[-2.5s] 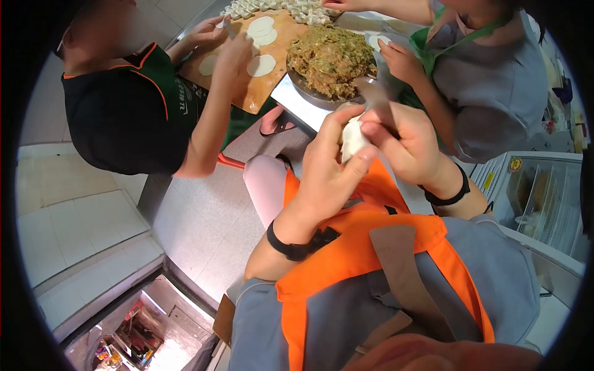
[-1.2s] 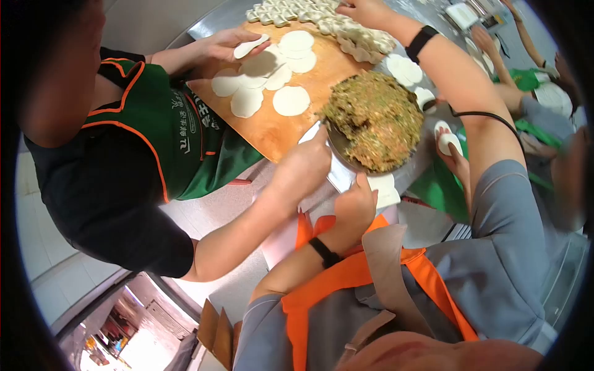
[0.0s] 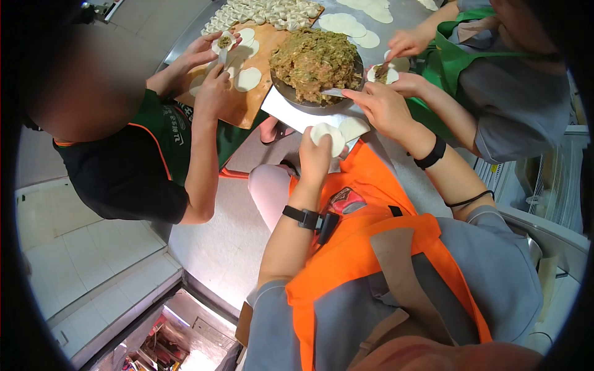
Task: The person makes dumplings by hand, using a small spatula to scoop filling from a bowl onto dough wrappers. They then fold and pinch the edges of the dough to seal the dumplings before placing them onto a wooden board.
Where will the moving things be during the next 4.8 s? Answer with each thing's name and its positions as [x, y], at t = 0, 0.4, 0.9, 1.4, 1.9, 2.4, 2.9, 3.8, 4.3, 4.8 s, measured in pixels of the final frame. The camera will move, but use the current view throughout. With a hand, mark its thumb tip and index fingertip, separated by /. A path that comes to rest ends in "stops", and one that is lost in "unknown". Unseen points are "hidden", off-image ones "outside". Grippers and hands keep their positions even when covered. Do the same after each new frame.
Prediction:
small metal spatula: [337, 93] [336, 110] [335, 135] [353, 124] [378, 109] [376, 117] [373, 127] [364, 29] hidden hidden
dumpling wrapper: [327, 139] [329, 120] [317, 120] [338, 138] [337, 156] [365, 188] [354, 188] [359, 55] [262, 23] hidden
dumpling wrapper: [354, 128] [354, 128] [354, 128] [354, 128] [354, 128] [354, 128] [354, 128] [354, 128] [346, 122] [315, 109]
left hand: [328, 134]/[328, 128] [308, 104]/[318, 100] [297, 114]/[313, 103] [323, 133]/[346, 125] [353, 157]/[345, 136] [360, 170]/[387, 173] [340, 164]/[369, 151] [346, 126]/[338, 118] [345, 131]/[342, 131] [314, 127]/[311, 110]
right hand: [361, 104]/[348, 94] [354, 117]/[343, 110] [359, 145]/[356, 145] [353, 127]/[352, 122] [354, 141]/[351, 138] [361, 168]/[362, 158] [371, 165]/[361, 164] [365, 46]/[367, 48] [260, 18]/[262, 15] outside

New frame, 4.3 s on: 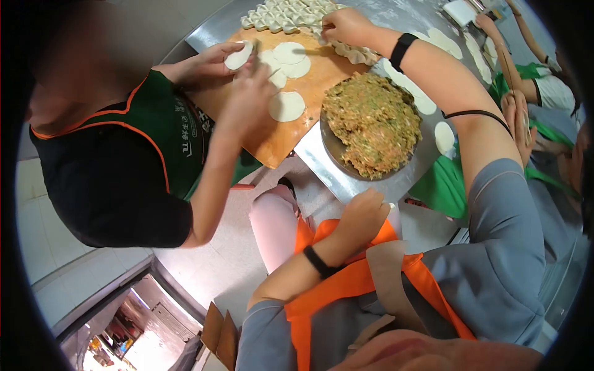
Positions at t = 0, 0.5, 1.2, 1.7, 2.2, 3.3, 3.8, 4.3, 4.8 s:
small metal spatula: hidden hidden [425, 243] [421, 200] [416, 168] [381, 225] [413, 235] [450, 246] hidden
dumpling wrapper: [388, 206] [380, 212] [400, 277] [397, 267] [416, 264] [374, 224] [397, 253] [402, 287] [409, 311]
left hand: [382, 213]/[380, 212] [366, 222]/[373, 209] [392, 259]/[389, 254] [395, 256]/[399, 243] [403, 260]/[416, 256] [357, 210]/[378, 198] [391, 242]/[403, 234] [415, 290]/[409, 272] [409, 300]/[422, 282]
right hand: [326, 32]/[329, 29] [420, 49]/[418, 50] [402, 270]/[401, 262] [407, 249]/[411, 248] [428, 178]/[420, 170] [400, 240]/[394, 237] [412, 248]/[415, 239] [416, 268]/[414, 264] [420, 293]/[425, 291]

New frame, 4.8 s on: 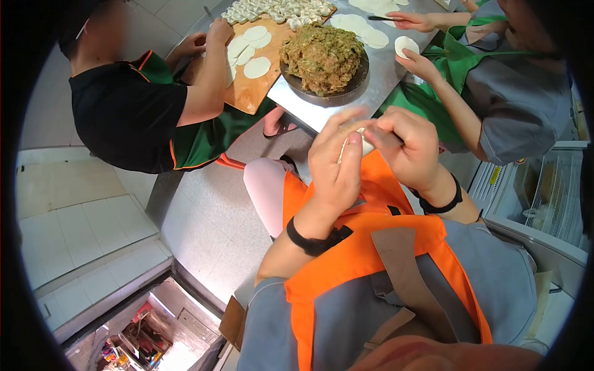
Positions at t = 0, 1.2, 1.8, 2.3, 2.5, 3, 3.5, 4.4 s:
small metal spatula: hidden [377, 98] [310, 20] [344, 20] [351, 21] [362, 22] [376, 73] [339, 88]
dumpling wrapper: [358, 144] [355, 128] [321, 48] [283, 19] hidden hidden hidden hidden
stack of round dough wrappers: [374, 38] [374, 38] [374, 38] [374, 38] [374, 38] [367, 37] [364, 95] [346, 119]
left hand: [355, 135]/[366, 119] [361, 135]/[340, 119] [303, 105]/[296, 88] [291, 115]/[293, 111] [296, 114]/[298, 111] [319, 130]/[322, 129] [341, 146]/[345, 148] [322, 119]/[329, 113]
right hand: [370, 131]/[374, 128] [373, 121]/[367, 114] [324, 38]/[331, 39] [279, 21]/[283, 16] [282, 3]/[290, 1] [357, 31]/[371, 33] [365, 81]/[364, 86] [356, 100]/[348, 90]

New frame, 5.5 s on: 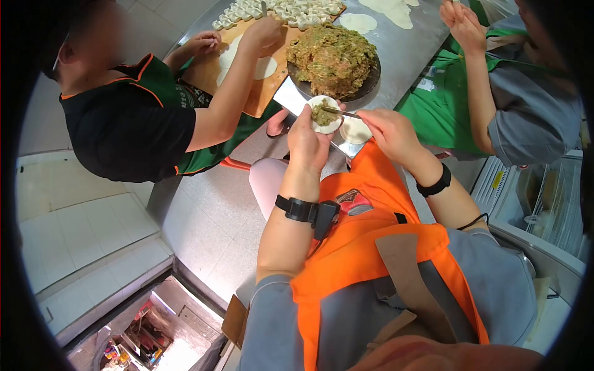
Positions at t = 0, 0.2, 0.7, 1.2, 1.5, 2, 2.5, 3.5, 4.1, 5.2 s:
small metal spatula: [342, 112] [357, 102] [352, 124] [397, 94] [400, 110] [396, 119] [390, 130] [400, 59] hidden [354, 93]
dumpling wrapper: [324, 114] [322, 117] [348, 121] [350, 142] [356, 151] [378, 187] [361, 185] [385, 87] [283, 6] hidden
left hand: [304, 104]/[324, 99] [304, 107]/[317, 101] [332, 112]/[347, 106] [363, 144]/[357, 131] [365, 148]/[364, 132] [370, 168]/[394, 179] [353, 160]/[374, 137] [328, 108]/[332, 110] [356, 125]/[355, 123] [329, 119]/[338, 116]
right hand: [368, 123]/[362, 115] [374, 109]/[370, 105] [372, 130]/[371, 120] [370, 129]/[367, 122] [371, 139]/[372, 135] [377, 170]/[378, 160] [385, 162]/[380, 163] [395, 82]/[391, 80] [280, 3]/outside [383, 104]/[371, 95]

